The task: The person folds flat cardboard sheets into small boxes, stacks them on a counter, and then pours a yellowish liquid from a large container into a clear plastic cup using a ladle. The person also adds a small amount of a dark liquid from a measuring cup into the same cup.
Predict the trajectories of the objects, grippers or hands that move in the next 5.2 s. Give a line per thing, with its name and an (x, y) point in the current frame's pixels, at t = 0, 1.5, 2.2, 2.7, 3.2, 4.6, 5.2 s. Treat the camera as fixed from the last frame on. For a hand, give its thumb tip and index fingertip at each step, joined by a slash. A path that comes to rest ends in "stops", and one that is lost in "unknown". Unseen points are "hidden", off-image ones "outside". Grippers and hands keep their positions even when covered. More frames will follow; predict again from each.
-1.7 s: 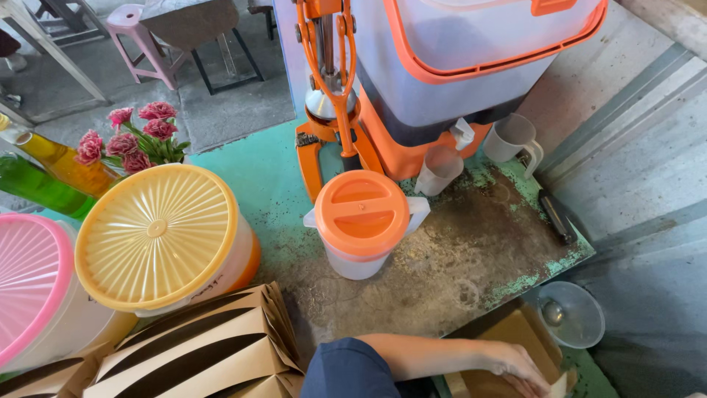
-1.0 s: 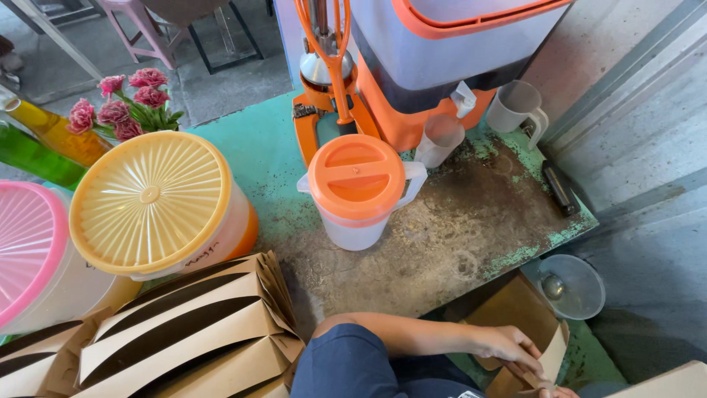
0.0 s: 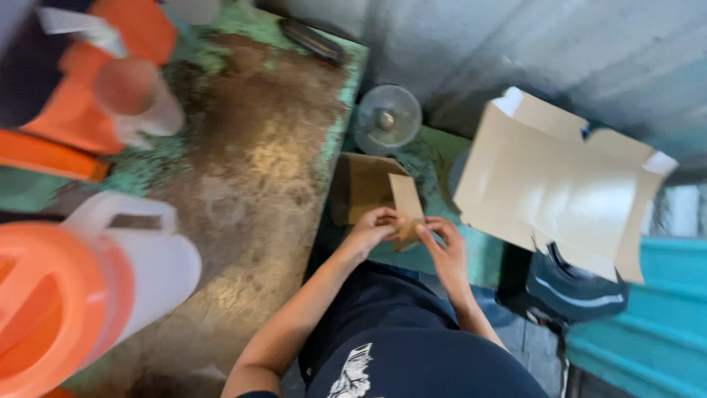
brown cardboard food box: (378, 197) (370, 204) (379, 209) (380, 211) (384, 229) (393, 227) (400, 229)
left hand: (403, 221)/(401, 216) (397, 231)/(398, 224) (412, 233)/(407, 227) (410, 240)/(404, 247) (403, 238)/(405, 245) (415, 256)/(417, 246) (324, 164)/(341, 180)
right hand: (422, 231)/(422, 232) (407, 243)/(413, 242) (427, 208)/(411, 213) (426, 236)/(416, 237) (423, 242)/(426, 247) (424, 245)/(442, 236) (426, 228)/(426, 215)

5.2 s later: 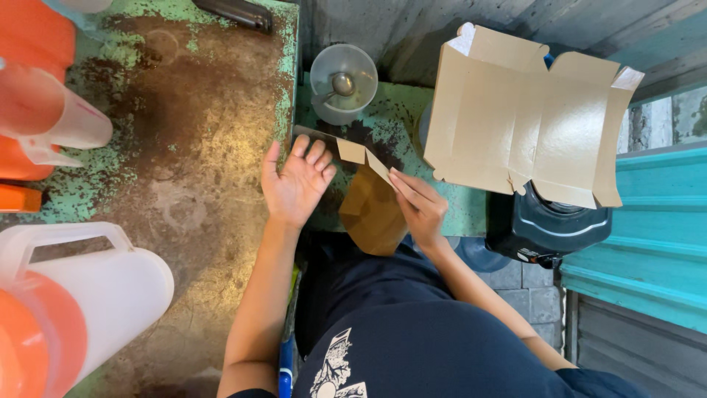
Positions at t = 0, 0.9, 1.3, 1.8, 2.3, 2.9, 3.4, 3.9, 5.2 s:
brown cardboard food box: (370, 193) (373, 192) (368, 173) (359, 167) (352, 164) (349, 166) (344, 177) stops
left hand: (276, 141)/(298, 155) (325, 151)/(329, 146) (343, 158)/(346, 159) (357, 161)/(356, 154) (374, 157)/(371, 155) (372, 150)/(369, 151) (356, 161)/(356, 163) (360, 162)/(361, 159) (355, 161)/(356, 164)
right hand: (397, 187)/(393, 174) (403, 194)/(401, 186) (395, 198)/(386, 187) (391, 169)/(392, 158) (397, 157)/(397, 151) (385, 151)/(386, 144) (370, 162)/(368, 155) (374, 162)/(371, 154) (367, 160)/(363, 155)

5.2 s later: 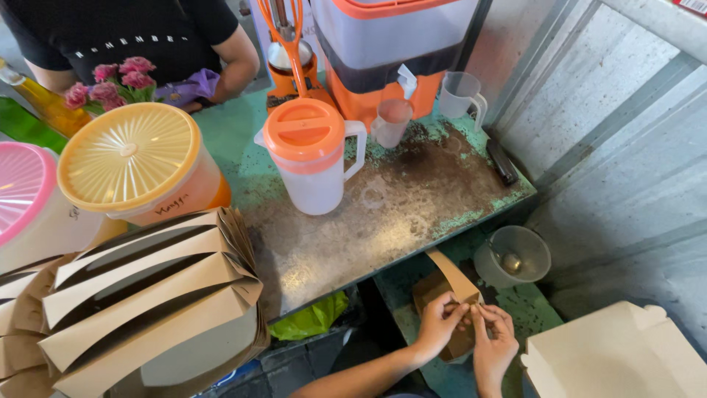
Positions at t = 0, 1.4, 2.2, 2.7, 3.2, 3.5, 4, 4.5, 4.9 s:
brown cardboard food box: (446, 301) (452, 305) (459, 315) (461, 320) (462, 317) (461, 317) (461, 316) (456, 314) (455, 314)
right hand: (476, 312)/(477, 307) (485, 314)/(488, 309) (494, 314)/(496, 312) (493, 316)/(493, 312) (490, 315)/(490, 311) (487, 313)/(490, 309) (487, 313)/(490, 308) (482, 314)/(486, 307) (481, 315)/(483, 308)

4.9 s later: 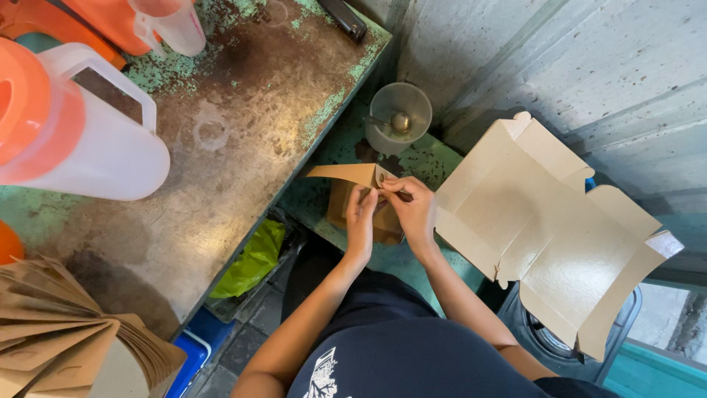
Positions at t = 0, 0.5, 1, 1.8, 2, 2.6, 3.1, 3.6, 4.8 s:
brown cardboard food box: (362, 201) (352, 201) (358, 209) (323, 245) (321, 304) (255, 348) (204, 364) outside outside
left hand: (372, 192)/(377, 187) (364, 195)/(365, 186) (368, 195)/(370, 190) (321, 241)/(330, 229) (293, 278)/(304, 279) (243, 367)/(249, 363) (218, 385)/(230, 380) outside outside
right hand: (385, 189)/(384, 183) (370, 208)/(369, 198) (385, 204)/(380, 178) (402, 265)/(387, 241) (340, 271)/(331, 249) (258, 359)/(259, 349) outside outside outside

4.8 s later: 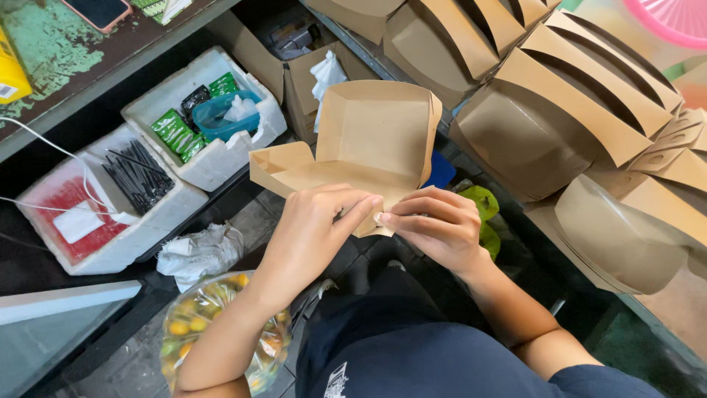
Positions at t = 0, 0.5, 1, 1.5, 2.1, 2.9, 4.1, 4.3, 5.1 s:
brown cardboard food box: (359, 155) (338, 177) (333, 184) (368, 225) (372, 254) (334, 261) outside stops
left hand: (371, 207)/(370, 204) (358, 211)/(355, 212) (352, 217)/(354, 217) (363, 230)/(359, 233) (365, 244)/(361, 255) (248, 237)/(222, 210) (307, 222)/(311, 212) (289, 193)/(294, 186) (309, 93)/(304, 81)
right hand: (385, 223)/(388, 217) (365, 228)/(367, 221) (363, 234)/(360, 223) (376, 244)/(373, 237) (366, 270)/(377, 269) (388, 326)/(390, 303) (633, 73)/(658, 45) (369, 155)/(363, 145) (305, 92)/(306, 91)

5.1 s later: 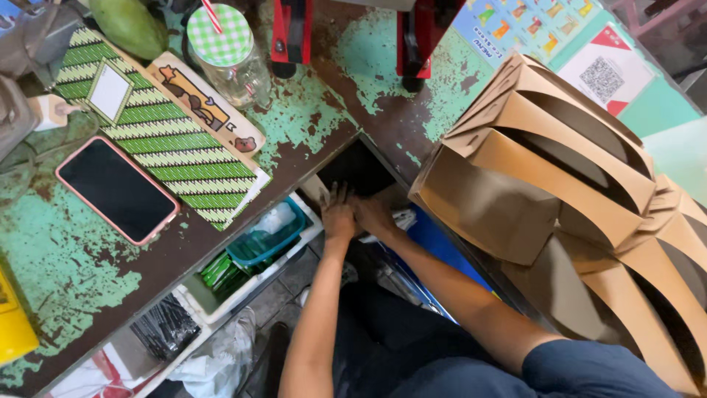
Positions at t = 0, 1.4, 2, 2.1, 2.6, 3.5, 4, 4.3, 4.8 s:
plastic sleeve of clear cups: hidden hidden (364, 295) (372, 318) outside outside outside outside outside
left hand: (354, 203)/(350, 188) (351, 226)/(327, 196) (392, 265)/(375, 239) (403, 293)/(389, 262) outside outside outside outside outside
right hand: (351, 203)/(351, 199) (362, 183)/(354, 167) (371, 360)/(357, 362) (399, 384)/(379, 384) outside outside outside outside outside

